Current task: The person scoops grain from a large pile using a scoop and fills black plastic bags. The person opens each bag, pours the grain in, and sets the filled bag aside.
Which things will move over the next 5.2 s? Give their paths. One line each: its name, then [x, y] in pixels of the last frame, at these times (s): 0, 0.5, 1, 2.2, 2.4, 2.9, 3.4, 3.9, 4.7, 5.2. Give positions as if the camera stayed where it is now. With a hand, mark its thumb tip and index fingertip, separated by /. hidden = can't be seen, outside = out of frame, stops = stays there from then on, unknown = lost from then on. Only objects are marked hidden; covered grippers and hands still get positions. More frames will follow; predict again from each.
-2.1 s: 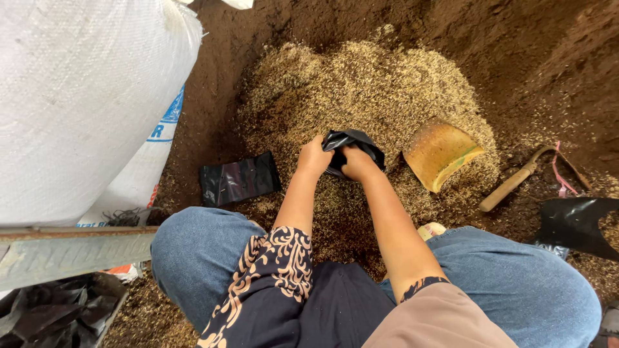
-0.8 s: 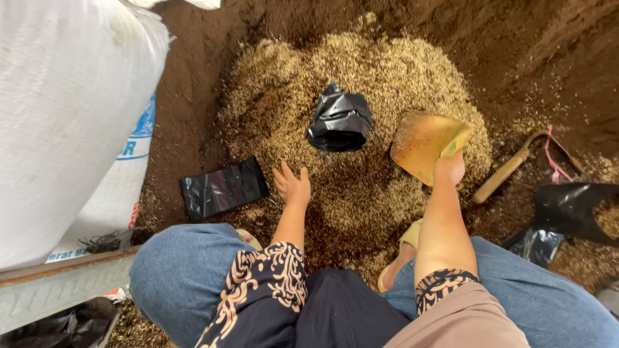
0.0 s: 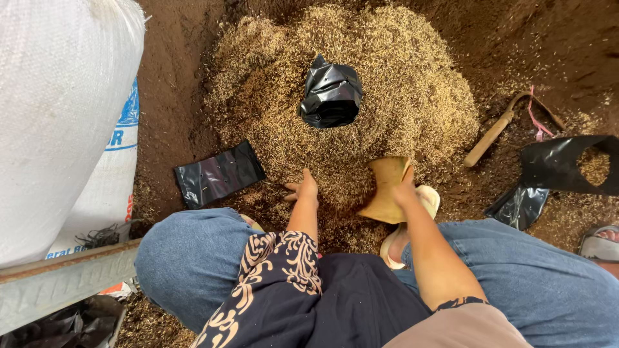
black plastic bag: [331, 94] [331, 94] [331, 94] [331, 94] [331, 94] [331, 94] [351, 93] [326, 101] [319, 100] [331, 102]
yellow plastic scoop: [387, 189] [368, 182] [380, 155] [383, 150] [380, 148] [374, 148] [379, 136] [377, 119] [357, 135] [356, 77]
thin pale green twig: hidden hidden hidden hidden [372, 118] [197, 82] [206, 101] stops
left hand: [304, 168]/[285, 186] [349, 149]/[329, 154] [318, 124]/[292, 111] [357, 110]/[360, 108] [360, 102]/[359, 102] [255, 85]/[243, 87] [345, 132]/[353, 121] [335, 134]/[321, 114] [322, 117]/[319, 103] [325, 107]/[329, 104]
right hand: [397, 185]/[413, 161] [379, 175]/[382, 180] [399, 148]/[390, 150] [401, 142]/[390, 145] [401, 143]/[401, 150] [392, 143]/[385, 147] [393, 134]/[386, 135] [392, 125]/[392, 122] [355, 130]/[379, 127] [351, 103]/[377, 64]

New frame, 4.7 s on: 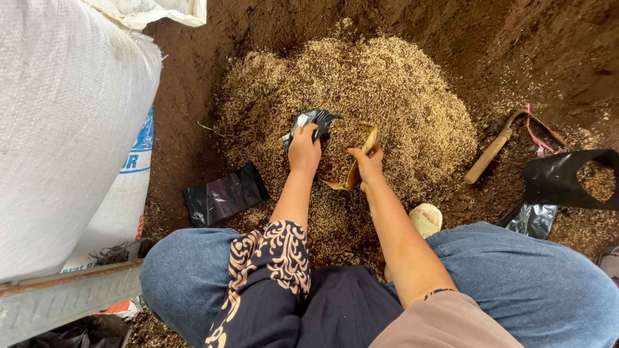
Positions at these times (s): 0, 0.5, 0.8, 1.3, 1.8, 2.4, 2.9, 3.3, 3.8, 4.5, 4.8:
black plastic bag: [313, 126] [324, 127] [312, 136] [323, 132] [322, 138] [322, 138] [322, 138] [316, 132] [317, 130] [325, 128] [323, 129]
yellow plastic scoop: [351, 157] [345, 105] [324, 102] [408, 112] [396, 136] [377, 180] [389, 172] [385, 143] [353, 129] [405, 96] [400, 134]
left hand: [317, 141]/[314, 128] [320, 132]/[323, 129] [299, 133]/[302, 142] [291, 112]/[295, 116] [288, 163]/[271, 163] [344, 169]/[324, 173] [377, 163]/[378, 152] [307, 130]/[285, 131] [311, 155]/[307, 149] [305, 144]/[303, 144] [303, 144]/[302, 145]
right hand: [349, 152]/[373, 148] [342, 127]/[364, 92] [322, 126]/[334, 82] [402, 113]/[446, 90] [399, 145]/[419, 110] [389, 176]/[403, 155] [396, 173]/[392, 171] [403, 129]/[404, 138] [363, 108]/[381, 119] [390, 97]/[445, 75] [352, 112]/[365, 103]

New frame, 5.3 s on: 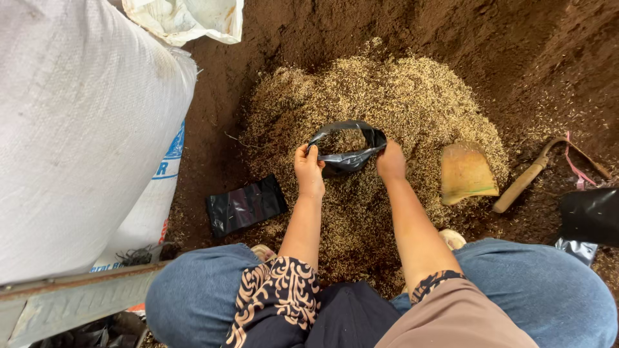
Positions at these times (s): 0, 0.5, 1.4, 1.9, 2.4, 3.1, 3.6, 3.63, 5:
black plastic bag: [346, 150] [313, 160] [361, 162] [360, 156] [367, 147] [367, 149] [370, 148] [369, 150] [365, 151]
left hand: [314, 146]/[315, 147] [291, 142]/[292, 141] [336, 137]/[337, 137] [346, 161]/[341, 166] [347, 142]/[353, 144] [338, 170]/[336, 170] [346, 177]/[336, 166] [344, 175]/[336, 167] [349, 148]/[330, 136]
right hand: [385, 154]/[382, 151] [344, 148]/[359, 144] [386, 150]/[389, 151] [391, 146]/[393, 143] [366, 159]/[370, 152] [383, 158]/[400, 160] [361, 181]/[365, 187] [361, 181]/[365, 187] [353, 168]/[355, 167]

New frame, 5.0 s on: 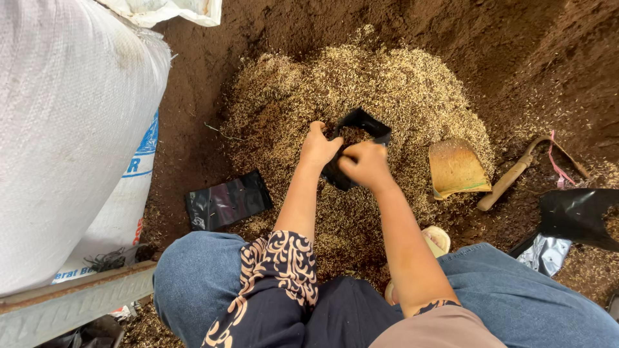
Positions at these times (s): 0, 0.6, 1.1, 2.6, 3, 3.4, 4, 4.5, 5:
black plastic bag: [355, 142] [360, 148] [358, 158] [359, 165] [358, 155] [357, 151] [358, 155] [353, 155] [353, 156]
left hand: [340, 139]/[320, 126] [336, 169]/[334, 167] [336, 142]/[331, 141] [338, 148]/[337, 128] [350, 149]/[342, 129] [362, 168]/[361, 168] [325, 143]/[318, 138] [316, 138]/[316, 135] [371, 137]/[374, 112]
right hand: [344, 160]/[346, 160] [388, 131]/[387, 128] [386, 146]/[388, 140] [392, 136]/[369, 134] [374, 138]/[356, 134] [364, 146]/[348, 142] [357, 142]/[341, 143] [350, 143]/[339, 144] [373, 160]/[383, 184]

